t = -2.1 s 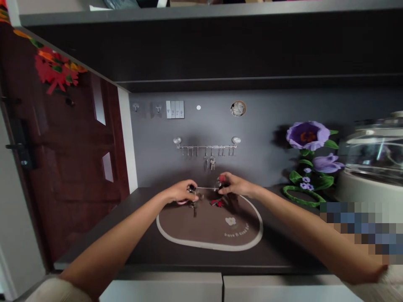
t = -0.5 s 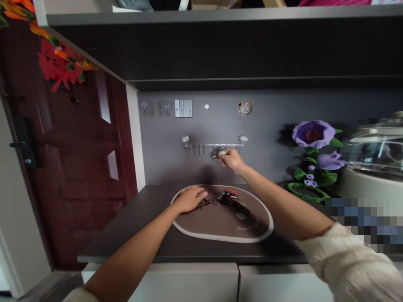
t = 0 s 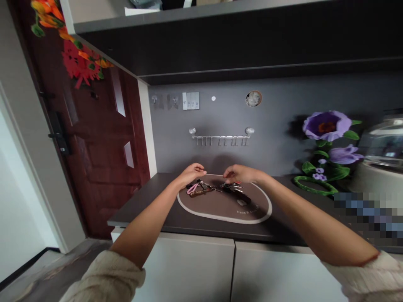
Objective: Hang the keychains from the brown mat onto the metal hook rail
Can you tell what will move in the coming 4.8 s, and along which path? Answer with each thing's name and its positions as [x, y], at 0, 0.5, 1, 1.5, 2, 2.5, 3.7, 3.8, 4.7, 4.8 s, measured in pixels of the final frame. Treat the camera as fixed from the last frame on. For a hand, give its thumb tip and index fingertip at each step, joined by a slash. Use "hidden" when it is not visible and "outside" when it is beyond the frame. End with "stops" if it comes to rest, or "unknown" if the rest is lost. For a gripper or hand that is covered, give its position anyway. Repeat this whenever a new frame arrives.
pink loop keychain: [192, 190] [192, 190] [192, 190] [192, 190] [192, 190] [192, 190] [196, 183] [199, 182] [198, 171] [197, 169]
left hand: [206, 172]/[204, 169] [198, 149]/[198, 168] [196, 158]/[194, 176] [199, 164]/[198, 164] [196, 174]/[196, 174] [195, 176]/[196, 177] [200, 174]/[200, 174] [201, 174]/[200, 171] [197, 170]/[198, 166] [197, 169]/[198, 166]
right hand: [227, 184]/[225, 179] [240, 154]/[241, 172] [241, 160]/[242, 179] [210, 161]/[208, 165] [204, 179]/[203, 179] [202, 182]/[200, 182] [204, 174]/[202, 176] [204, 171]/[202, 174] [204, 167]/[202, 169] [205, 165]/[204, 167]

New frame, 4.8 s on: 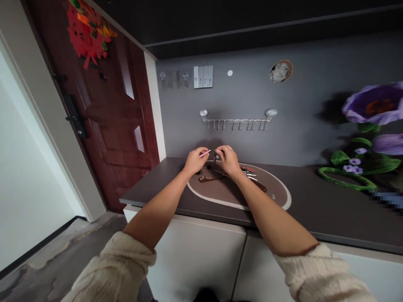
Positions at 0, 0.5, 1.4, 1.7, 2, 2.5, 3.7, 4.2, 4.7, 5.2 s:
pink loop keychain: [208, 154] [209, 160] [205, 162] [207, 162] [208, 150] [205, 138] [207, 142] stops
left hand: [208, 154]/[210, 152] [212, 156]/[214, 157] [209, 150]/[208, 151] [209, 150]/[209, 151] [199, 147]/[201, 150] [195, 148]/[196, 151] [197, 155]/[199, 156] [201, 159]/[203, 159] [203, 162]/[205, 163] [204, 163]/[205, 163]
right hand: [218, 150]/[216, 153] [220, 148]/[218, 151] [213, 151]/[213, 152] [213, 151]/[213, 152] [214, 139]/[215, 142] [212, 128]/[211, 129] [213, 137]/[213, 137] [212, 159]/[210, 157] [214, 166]/[209, 164] [214, 166]/[211, 166]

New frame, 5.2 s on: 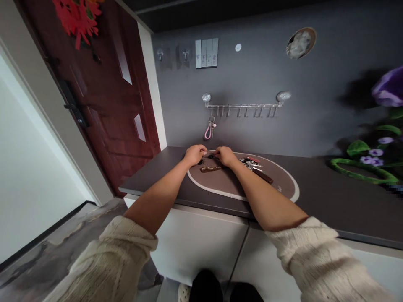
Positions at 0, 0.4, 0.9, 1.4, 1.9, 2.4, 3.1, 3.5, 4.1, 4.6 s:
black-headed key: [211, 156] [210, 153] [210, 150] [209, 145] [211, 142] [218, 128] [216, 117] [217, 121] stops
left hand: [206, 153]/[208, 152] [207, 150]/[209, 149] [208, 147]/[209, 148] [207, 142]/[208, 143] [209, 140]/[210, 141] [206, 140]/[208, 141] [202, 142]/[205, 144] [202, 143]/[204, 144] [204, 151]/[204, 152] [203, 163]/[204, 161]
right hand: [216, 156]/[214, 156] [215, 150]/[211, 151] [213, 145]/[209, 143] [211, 143]/[211, 144] [214, 141]/[214, 142] [222, 127]/[223, 128] [221, 115]/[219, 115] [220, 116]/[218, 119] [224, 125]/[222, 124] [221, 142]/[220, 142]

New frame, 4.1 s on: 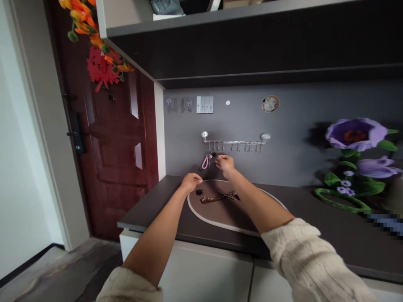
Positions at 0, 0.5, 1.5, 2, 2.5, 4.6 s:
black-headed key: [199, 192] [199, 192] [203, 189] [207, 184] [210, 184] [217, 155]
left hand: [202, 182]/[203, 182] [202, 193]/[203, 191] [206, 186]/[205, 185] [208, 180]/[206, 179] [209, 180]/[208, 178] [211, 177]/[212, 180]
right hand: [219, 157]/[218, 157] [217, 174]/[217, 173] [211, 188]/[211, 188] [209, 183]/[209, 183] [211, 180]/[211, 181] [220, 151]/[218, 152]

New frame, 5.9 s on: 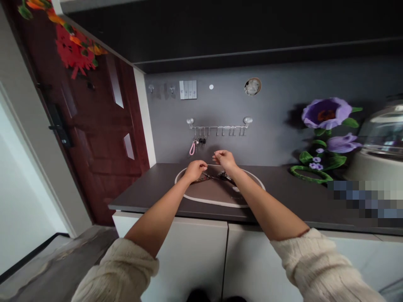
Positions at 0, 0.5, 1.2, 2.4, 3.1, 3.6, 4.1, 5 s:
brown strap keychain: [203, 179] [210, 177] [209, 172] [202, 165] [205, 166] [207, 172] [205, 171] [213, 158]
left hand: [206, 168]/[208, 167] [209, 176]/[210, 178] [206, 171]/[207, 174] [204, 158]/[204, 160] [205, 161]/[206, 160] [208, 161]/[209, 160] [205, 158]/[205, 159] [201, 156]/[203, 158]
right hand: [216, 154]/[214, 154] [218, 166]/[214, 165] [218, 165]/[215, 164] [210, 163]/[210, 164] [214, 158]/[212, 160] [212, 159]/[211, 161] [211, 160]/[211, 160] [212, 145]/[212, 147]

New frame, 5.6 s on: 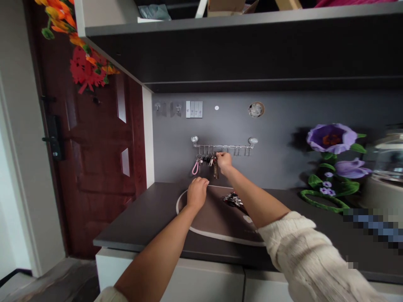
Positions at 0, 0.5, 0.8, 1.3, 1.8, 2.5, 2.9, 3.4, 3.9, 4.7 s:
small silver key set: [236, 200] [236, 200] [236, 200] [236, 200] [236, 200] [230, 197] [232, 197] [229, 198] [226, 194] [224, 190]
left hand: [207, 182]/[209, 184] [207, 182]/[208, 184] [206, 182]/[207, 184] [206, 184]/[207, 185] [218, 190]/[219, 189] [225, 200]/[228, 198] [229, 202]/[230, 201] [227, 197]/[228, 199] [222, 190]/[225, 192] [226, 186]/[225, 186]
right hand: [217, 153]/[215, 156] [217, 156]/[215, 158] [217, 159]/[216, 160] [222, 164]/[221, 163] [231, 174]/[230, 173] [239, 189]/[237, 185] [240, 190]/[238, 185] [240, 190]/[238, 185] [236, 191]/[233, 188] [231, 189]/[229, 190]

